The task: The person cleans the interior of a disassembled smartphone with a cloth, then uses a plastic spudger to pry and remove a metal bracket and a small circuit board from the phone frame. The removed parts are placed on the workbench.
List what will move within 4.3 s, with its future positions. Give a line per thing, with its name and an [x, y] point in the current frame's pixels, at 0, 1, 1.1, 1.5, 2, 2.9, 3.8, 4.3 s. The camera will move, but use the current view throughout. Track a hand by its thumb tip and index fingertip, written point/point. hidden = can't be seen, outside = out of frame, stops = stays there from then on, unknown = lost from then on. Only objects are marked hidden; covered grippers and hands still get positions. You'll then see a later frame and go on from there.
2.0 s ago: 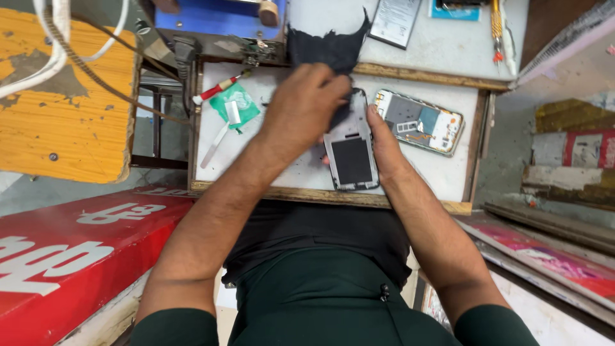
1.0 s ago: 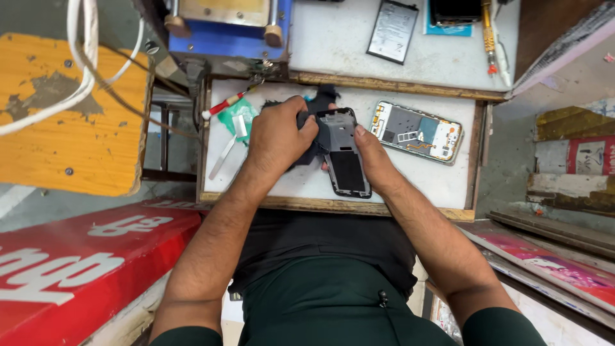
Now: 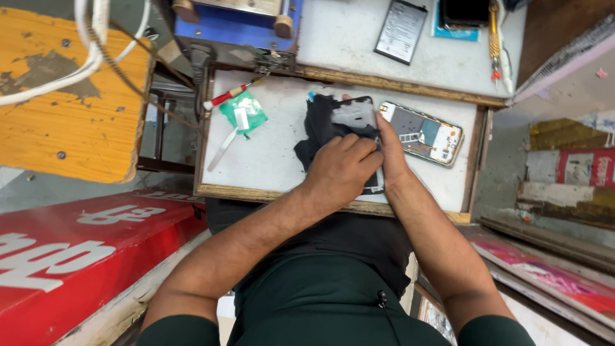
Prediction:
black cleaning cloth: [325, 133] [324, 155] [317, 146] [326, 153] [296, 145] [354, 6] [331, 41] [331, 41]
grey smartphone mid-frame: [358, 136] [355, 137] [355, 136] [365, 135] [378, 132] [366, 138] [333, 131] [340, 140]
left hand: [368, 157]/[377, 151] [377, 188]/[384, 181] [370, 173]/[377, 168] [374, 191]/[380, 186] [341, 173]/[349, 167] [365, 47]/outside [276, 136]/[279, 118] [281, 156]/[281, 129]
right hand: [376, 113]/[349, 108] [380, 101]/[343, 95] [379, 101]/[341, 100] [406, 109]/[359, 89] [421, 110]/[364, 95] [402, 100]/[354, 95] [412, 124]/[348, 104] [422, 135]/[352, 117]

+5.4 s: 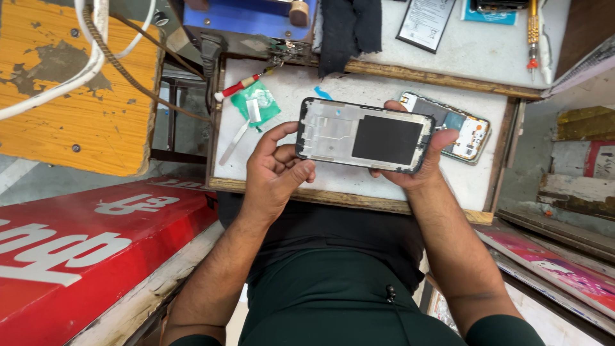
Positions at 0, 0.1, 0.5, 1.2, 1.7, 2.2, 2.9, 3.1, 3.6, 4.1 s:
grey smartphone mid-frame: [364, 136] [361, 137] [345, 136] [342, 143] [342, 137] [345, 136] [366, 132] [365, 134] [363, 128] [324, 119]
small green circuit board with copper foil: hidden hidden hidden [380, 119] [381, 118] [384, 119] [399, 111] [397, 110] [387, 104] [348, 86]
left hand: [311, 164]/[299, 127] [308, 164]/[296, 127] [293, 151]/[287, 129] [292, 166]/[306, 164] [285, 158]/[298, 141] [320, 150]/[313, 131] [348, 152]/[343, 141] [349, 154]/[344, 144] [344, 151]/[335, 137] [304, 139]/[305, 125]
right hand: [460, 134]/[388, 111] [457, 135]/[385, 111] [435, 115]/[371, 102] [407, 116]/[383, 83] [370, 143]/[390, 79] [374, 139]/[396, 78] [376, 134]/[380, 91] [375, 134]/[378, 96] [369, 130]/[379, 106] [399, 123]/[387, 89]

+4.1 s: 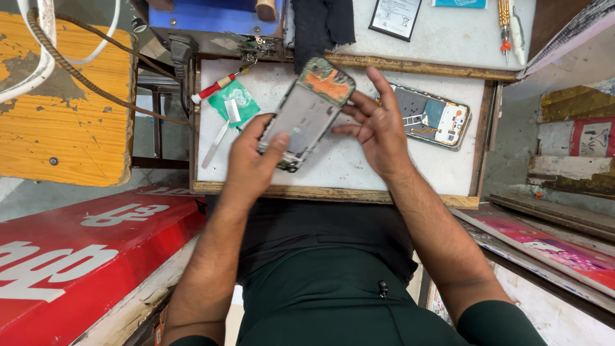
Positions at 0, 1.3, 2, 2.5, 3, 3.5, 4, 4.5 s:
black cleaning cloth: [323, 26] [323, 26] [327, 105] [329, 143] [355, 113] [359, 102] [343, 106] [349, 110]
grey smartphone mid-frame: [307, 115] [271, 110] [249, 137] [225, 135] [235, 129] [219, 123] [240, 123] [254, 117]
small green circuit board with copper foil: [328, 81] [290, 73] [261, 101] [226, 98] [238, 91] [215, 83] [246, 84] [261, 79]
left hand: [288, 137]/[288, 122] [251, 140]/[247, 119] [229, 168]/[227, 149] [206, 172]/[202, 153] [217, 160]/[215, 143] [202, 157]/[202, 142] [224, 152]/[223, 137] [235, 145]/[236, 130]
right hand: [381, 114]/[368, 81] [327, 209]/[322, 197] unknown

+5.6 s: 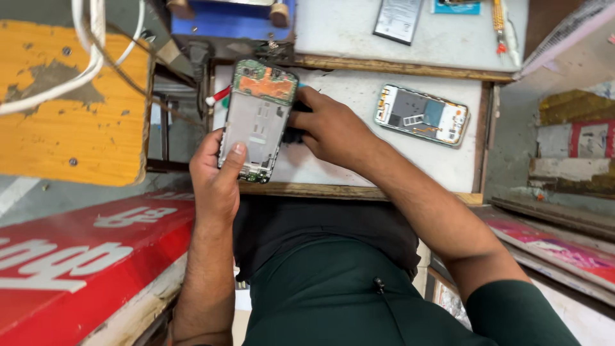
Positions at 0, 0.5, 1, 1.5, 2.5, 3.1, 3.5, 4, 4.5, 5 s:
black cleaning cloth: [296, 120] [278, 99] [278, 99] [328, 96] [249, 81] [244, 84] stops
grey smartphone mid-frame: [258, 121] [325, 150] [337, 162] [337, 162] [337, 162] [340, 153] [339, 148] [340, 144] [338, 151] [366, 165]
small green circuit board with copper foil: [266, 83] [356, 128] [372, 160] [372, 160] [372, 160] [377, 150] [376, 145] [381, 136] [383, 134] [385, 132]
left hand: [240, 144]/[239, 127] [302, 162]/[305, 143] [297, 130]/[282, 98] [332, 117]/[313, 98] [257, 105]/[241, 74] [299, 172]/[297, 148] [294, 158]/[296, 144] [291, 156]/[292, 144] [293, 175]/[294, 158] [355, 226]/[358, 211]
right hand: [304, 135]/[283, 121] [372, 115]/[364, 91] [384, 151]/[380, 134] [364, 187]/[365, 147] [366, 189]/[373, 163] [375, 160]/[386, 132] [381, 148]/[388, 127] [390, 155]/[390, 123] [380, 151]/[398, 111] [370, 172]/[391, 102]

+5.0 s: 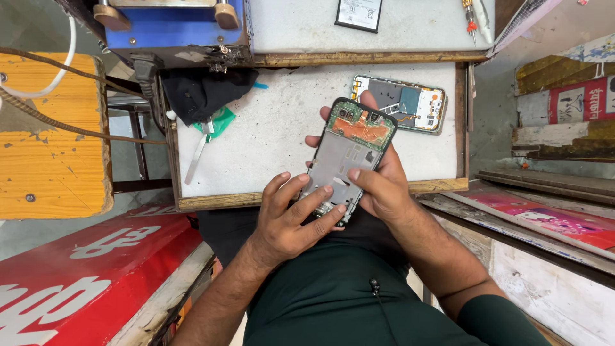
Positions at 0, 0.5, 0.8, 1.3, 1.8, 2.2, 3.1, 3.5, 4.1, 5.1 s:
grey smartphone mid-frame: [347, 161] [340, 172] [341, 170] [328, 165] [326, 162] [317, 153] [317, 150] [310, 146] [314, 136] [304, 139]
small green circuit board with copper foil: [362, 125] [347, 146] [348, 143] [335, 140] [333, 136] [330, 125] [333, 128] [326, 122] [331, 115] [320, 115]
left hand: [343, 225]/[344, 209] [317, 193]/[297, 157] [320, 188]/[304, 157] [324, 177]/[312, 144] [324, 170]/[309, 146] [320, 161]/[302, 128] [319, 159]/[306, 126] [310, 158]/[293, 121] [322, 169]/[320, 134] [318, 174]/[296, 131]
right hand: [351, 170]/[365, 94] [346, 179]/[342, 122] [346, 172]/[343, 145] [333, 166]/[328, 144] [331, 156]/[328, 137] [336, 149]/[331, 130] [336, 139]/[341, 133] [339, 132]/[335, 132] [329, 139]/[336, 115] [348, 127]/[340, 105]

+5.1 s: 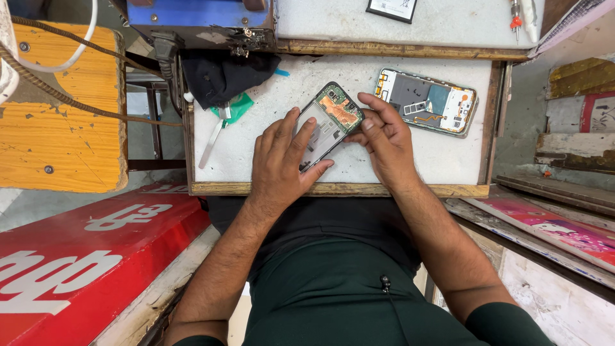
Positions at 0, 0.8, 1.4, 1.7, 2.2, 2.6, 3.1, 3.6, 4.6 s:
grey smartphone mid-frame: [320, 130] [349, 130] [344, 132] [347, 132] [350, 135] [349, 137] [347, 139] [343, 141] [346, 137]
small green circuit board with copper foil: [339, 107] [359, 99] [355, 102] [359, 103] [357, 110] [356, 111] [357, 113] [350, 115] [352, 123]
left hand: [332, 167]/[313, 121] [239, 100]/[229, 83] [231, 56]/[225, 61] [285, 102]/[280, 98] [323, 119]/[322, 113] [324, 120]/[323, 113] [321, 123]/[323, 115] [322, 125]/[325, 119] [343, 150]/[323, 117]
right hand: [367, 121]/[361, 97] [360, 128]/[380, 80] [358, 130]/[368, 85] [361, 131]/[372, 86] [360, 138]/[376, 91] [358, 141]/[375, 94] [359, 136]/[383, 88] [355, 137]/[369, 101] [355, 135]/[370, 95]

